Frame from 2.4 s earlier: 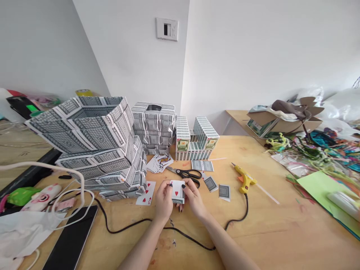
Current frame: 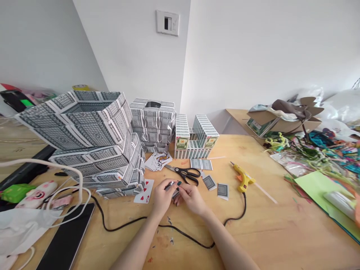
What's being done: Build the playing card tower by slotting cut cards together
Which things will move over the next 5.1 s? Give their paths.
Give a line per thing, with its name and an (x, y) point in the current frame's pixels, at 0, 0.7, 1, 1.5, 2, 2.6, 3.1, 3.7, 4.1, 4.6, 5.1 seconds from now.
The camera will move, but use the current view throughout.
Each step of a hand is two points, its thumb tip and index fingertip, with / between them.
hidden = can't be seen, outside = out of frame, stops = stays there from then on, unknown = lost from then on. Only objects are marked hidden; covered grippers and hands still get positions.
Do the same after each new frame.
folded red-heart playing card unit: (175, 192) (177, 191) (177, 193) (176, 194) (174, 195) (179, 183) (178, 189) (180, 183) (181, 182) (184, 185) (180, 187)
left hand: (177, 184)/(178, 184) (176, 185)/(179, 183) (177, 185)/(180, 185) (174, 184)/(177, 185) (173, 182)/(176, 184) (173, 180)/(176, 182) (173, 182)/(174, 193) (176, 183)/(175, 181) (176, 185)/(177, 181) (180, 184)/(184, 183) (177, 184)/(181, 182)
right hand: (178, 187)/(175, 195) (178, 187)/(173, 194) (177, 187)/(176, 197) (178, 193)/(170, 193) (177, 196)/(168, 195) (185, 181)/(184, 182) (181, 184)/(181, 193) (183, 186)/(183, 186) (188, 182)/(182, 175) (191, 182)/(186, 176) (186, 181)/(182, 178)

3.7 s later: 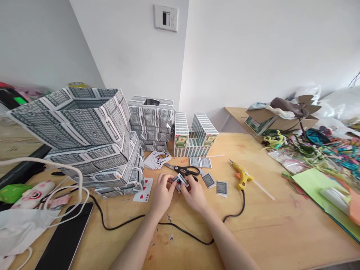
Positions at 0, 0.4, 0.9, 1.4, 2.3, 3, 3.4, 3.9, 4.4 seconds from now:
left hand: (175, 182)/(175, 179) (176, 184)/(176, 179) (179, 182)/(184, 181) (177, 182)/(181, 181) (178, 189)/(180, 173) (178, 188)/(181, 172) (178, 188)/(180, 172) (180, 189)/(182, 174) (176, 181)/(177, 171)
right hand: (183, 184)/(182, 184) (187, 181)/(182, 173) (191, 180)/(186, 174) (186, 179)/(182, 176) (188, 178)/(180, 178) (184, 178)/(179, 173) (182, 180)/(179, 174) (184, 183)/(180, 179) (181, 189)/(184, 173)

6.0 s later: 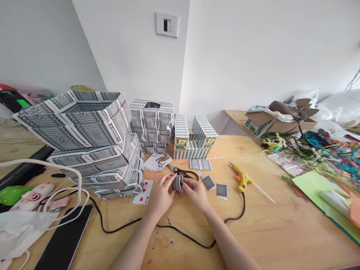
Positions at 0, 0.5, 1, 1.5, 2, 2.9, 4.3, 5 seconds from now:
folded red-heart playing card unit: (178, 184) (179, 183) (180, 182) (181, 183) (177, 182) (181, 189) (172, 194) (172, 194)
black-suit face card: (161, 160) (161, 160) (161, 160) (161, 160) (161, 160) hidden (161, 160) (167, 170)
left hand: (172, 189)/(178, 174) (175, 190)/(178, 174) (176, 190)/(178, 174) (177, 191)/(179, 175) (173, 189)/(178, 173) (179, 188)/(178, 190) (164, 176)/(164, 167) (159, 175)/(162, 168)
right hand: (182, 184)/(178, 180) (184, 184)/(180, 181) (184, 183)/(179, 181) (184, 182)/(181, 180) (180, 187)/(177, 179) (186, 180)/(184, 190) (180, 188)/(176, 185) (182, 188)/(176, 188)

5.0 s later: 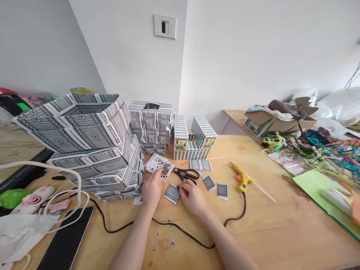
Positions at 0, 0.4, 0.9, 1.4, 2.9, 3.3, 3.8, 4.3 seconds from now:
black-suit face card: (167, 171) (179, 177) (181, 177) (184, 175) (185, 182) stops
colorful face card: (161, 164) (161, 164) (166, 171) (163, 166) (177, 186) stops
left hand: (159, 176)/(162, 169) (167, 180)/(173, 179) (167, 179)/(164, 167) (166, 176)/(161, 165) (171, 182)/(172, 182) stops
right hand: (182, 189)/(177, 189) (189, 178)/(188, 171) (187, 179)/(187, 176) (190, 178)/(190, 178) (183, 183)/(181, 183) stops

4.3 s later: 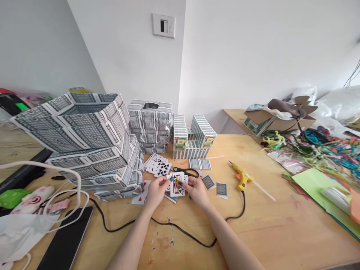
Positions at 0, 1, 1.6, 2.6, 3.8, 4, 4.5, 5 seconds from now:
left hand: (171, 180)/(170, 183) (171, 181)/(174, 182) (176, 184)/(176, 182) (173, 183)/(169, 189) (171, 182)/(171, 191) (175, 186)/(176, 189) (183, 190)/(184, 188) (170, 184)/(172, 192)
right hand: (182, 182)/(181, 183) (182, 182)/(182, 181) (183, 183)/(183, 183) (180, 186)/(184, 188) (182, 184)/(179, 189) (182, 185)/(180, 192) (185, 183)/(186, 195) (180, 185)/(181, 193)

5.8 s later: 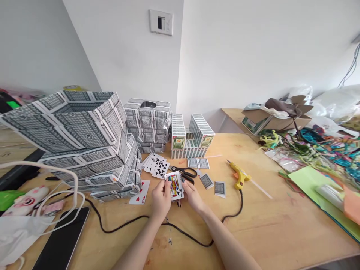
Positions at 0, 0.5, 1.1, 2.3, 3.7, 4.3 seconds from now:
colorful face card: (175, 186) (174, 188) (170, 194) (178, 185) (177, 190) (178, 192)
left hand: (169, 181)/(171, 188) (171, 183)/(173, 188) (177, 187)/(178, 186) (173, 183)/(172, 173) (172, 183)/(171, 180) (172, 185)/(173, 183)
right hand: (182, 181)/(176, 188) (179, 184)/(181, 193) (175, 192)/(176, 199) (184, 180)/(182, 176) (184, 182)/(183, 183) (184, 184)/(183, 184)

